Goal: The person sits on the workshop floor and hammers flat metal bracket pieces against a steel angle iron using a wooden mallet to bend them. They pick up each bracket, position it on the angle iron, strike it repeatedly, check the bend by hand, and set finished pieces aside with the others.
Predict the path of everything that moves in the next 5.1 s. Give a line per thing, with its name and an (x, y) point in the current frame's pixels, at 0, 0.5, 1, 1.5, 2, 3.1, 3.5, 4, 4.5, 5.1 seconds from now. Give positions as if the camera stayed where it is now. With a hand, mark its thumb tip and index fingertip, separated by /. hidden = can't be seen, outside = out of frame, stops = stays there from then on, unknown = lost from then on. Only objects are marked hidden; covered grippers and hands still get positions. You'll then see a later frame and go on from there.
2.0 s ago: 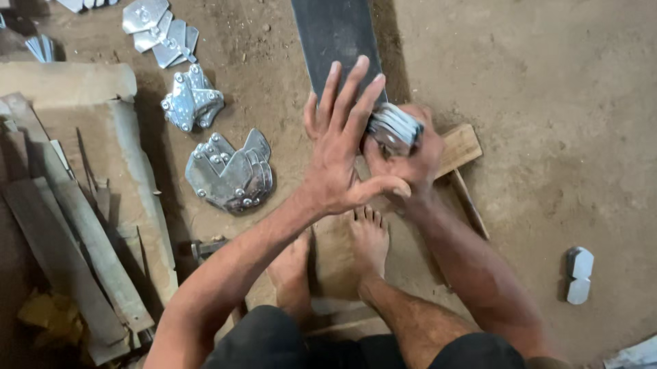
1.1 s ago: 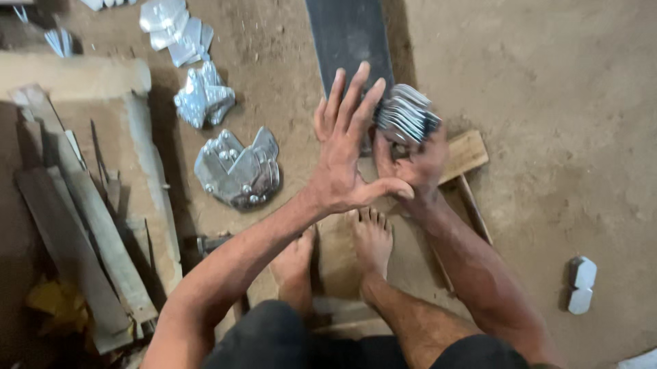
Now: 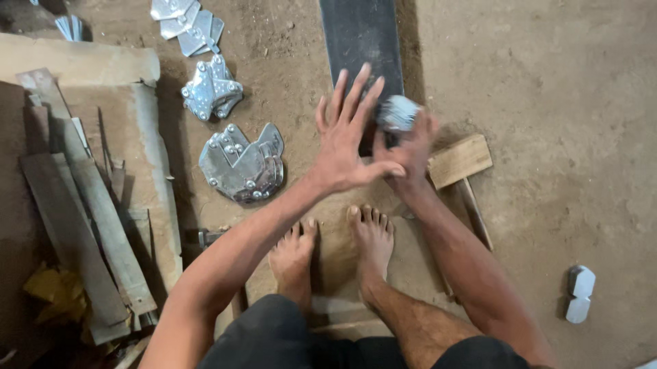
stack of small metal brackets: (397, 114) (381, 108) (378, 108) (528, 181) (546, 195) stops
long steel rail anvil: (360, 51) (360, 51) (360, 51) (360, 51) (360, 51) (360, 51) (360, 51) (360, 39) (332, 46) (308, 52)
left hand: (404, 176)/(376, 83) (401, 172)/(372, 83) (399, 164)/(374, 87) (340, 242)/(352, 212) (277, 265)/(283, 242) (237, 249)/(239, 232) (299, 244)/(310, 227) (297, 230)/(303, 216) (297, 231)/(299, 220) (290, 232)/(290, 215)
right hand: (371, 137)/(398, 109) (373, 133)/(394, 111) (369, 141)/(392, 110) (497, 178)/(504, 184) (530, 211)/(557, 208) (351, 243)/(353, 213) (347, 233)/(361, 204) (379, 148)/(390, 131) (340, 145)/(351, 129) (302, 147)/(315, 113)

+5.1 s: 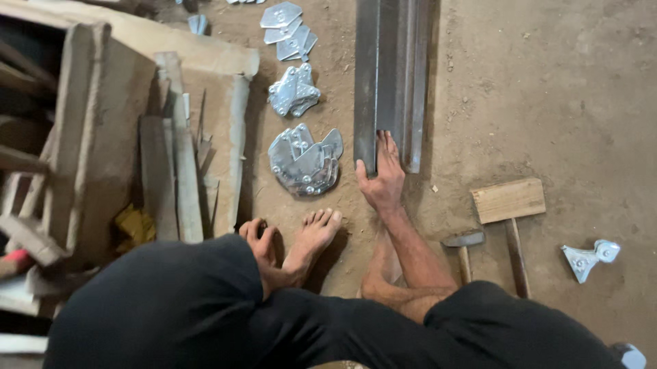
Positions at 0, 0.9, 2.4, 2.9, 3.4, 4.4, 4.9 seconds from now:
long steel rail anvil: (392, 84) (393, 70) (367, 59) stops
wooden mallet: (508, 200) (508, 200) (517, 207) (494, 170) (437, 159) (593, 245) (560, 200)
V-shaped riveted metal bracket: (301, 167) (300, 167) (386, 113) (388, 113) (390, 107) stops
left hand: (328, 237)/(332, 221) (288, 163)/(274, 138) (369, 117)/(370, 101) (372, 116)/(372, 100) (378, 113)/(379, 98) stops
right hand: (359, 162)/(378, 135) (362, 179)/(380, 150) (506, 262)/(515, 271) (448, 243)/(449, 243) (425, 229)/(438, 235) (475, 233)/(473, 222) (440, 207)/(448, 208)

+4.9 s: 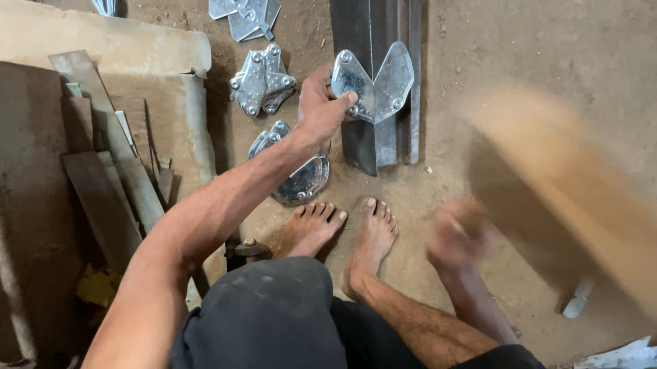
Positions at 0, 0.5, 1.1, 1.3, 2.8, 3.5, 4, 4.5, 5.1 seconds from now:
wooden mallet: (570, 195) (424, 92) (587, 256) (540, 118) (564, 165) (429, 98) (594, 118) (561, 137) (622, 270)
right hand: (445, 206)/(450, 202) (430, 201)/(439, 206) (450, 224)/(453, 219) (442, 218)/(447, 216) (455, 214)/(453, 211) (420, 193)/(424, 198) (470, 179)/(445, 190) (429, 191)/(431, 193) (524, 243)/(501, 233)

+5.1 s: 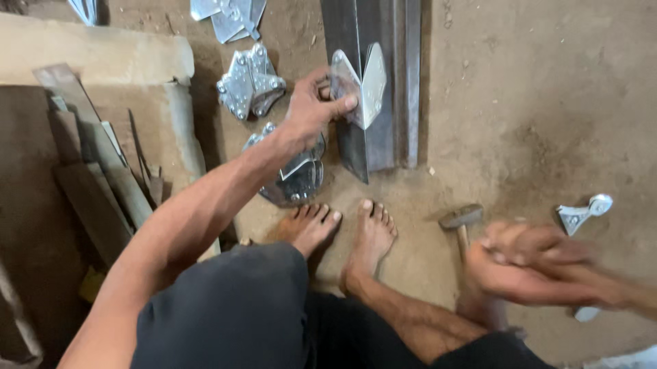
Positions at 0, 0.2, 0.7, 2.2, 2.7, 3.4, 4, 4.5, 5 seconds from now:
wooden mallet: (626, 294) (482, 106) (616, 278) hidden (618, 237) (490, 96) (498, 139) (455, 152) (455, 152)
V-shaped riveted metal bracket: (360, 90) (361, 90) (361, 90) (363, 113) (363, 113) (363, 113) (357, 116) (422, 150) (370, 151)
left hand: (360, 99)/(355, 78) (361, 98)/(354, 75) (361, 97)/(355, 74) (358, 93)/(351, 84) (361, 94)/(355, 84) (360, 92)/(355, 85) (366, 92)/(356, 67) (382, 202)/(372, 141) (378, 178)/(366, 127)
right hand: (522, 256)/(499, 243) (440, 207)/(437, 211) (461, 200)/(463, 209) (482, 216)/(464, 206) (448, 203)/(444, 197) (439, 188)/(442, 188) (450, 194)/(463, 197) (397, 187)/(398, 154) (359, 184)/(366, 149)

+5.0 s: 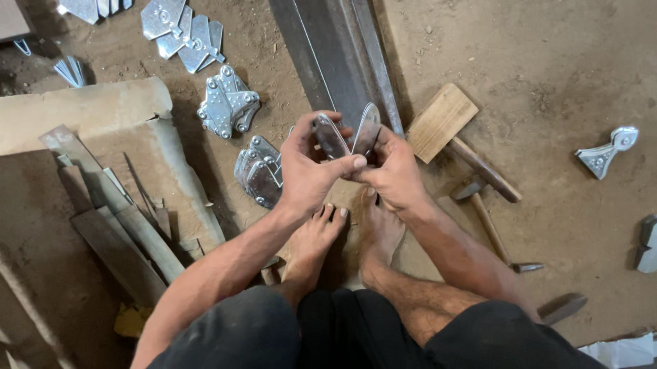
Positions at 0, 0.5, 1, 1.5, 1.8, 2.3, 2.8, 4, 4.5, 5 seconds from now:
wooden mallet: (441, 123) (441, 123) (441, 123) (441, 123) (441, 123) (441, 123) (472, 105) (624, 201) (440, 74) (507, 9)
V-shaped riveted metal bracket: (349, 138) (379, 133) (493, 36) stops
V-shaped riveted metal bracket: (262, 176) (262, 176) (262, 176) (273, 178) (345, 152) (314, 70) (314, 70) (318, 66) stops
left hand: (360, 161)/(338, 116) (343, 174)/(312, 119) (284, 197)/(252, 166) (280, 198)/(265, 181) (329, 146)/(321, 128) (309, 82)/(299, 58) (310, 82)/(300, 56) (318, 79)/(306, 47) stops
right hand: (350, 174)/(349, 139) (388, 145)/(391, 121) (483, 78)/(535, 50) (398, 174)/(401, 167) (377, 163)/(375, 165) (448, 161)/(476, 140) (454, 195)/(455, 193) (438, 201)/(445, 177) (431, 164)/(447, 153) (447, 182)/(454, 173)

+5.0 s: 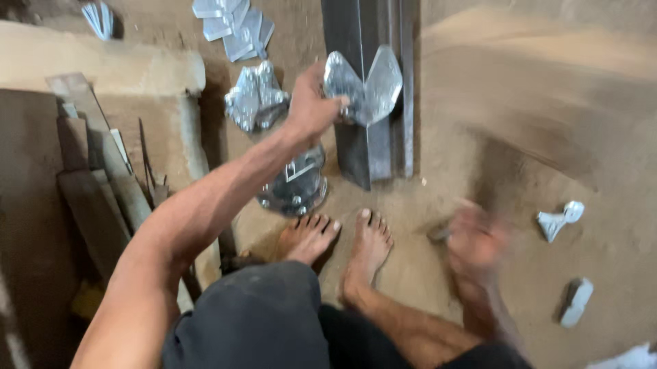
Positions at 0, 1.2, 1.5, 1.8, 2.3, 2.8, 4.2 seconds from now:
wooden mallet: (534, 92) (403, 95) (529, 141) (628, 256) (437, 91) (630, 196) (573, 133)
left hand: (348, 99)/(345, 69) (350, 94)/(345, 62) (357, 95)/(343, 63) (361, 99)/(351, 79) (357, 101)/(346, 76) (355, 102)/(339, 74) (365, 111)/(361, 59)
right hand: (447, 221)/(451, 214) (438, 210)/(443, 214) (453, 211)/(447, 214) (471, 233)/(463, 222) (424, 181)/(423, 187) (488, 203)/(472, 199) (472, 211)/(455, 214)

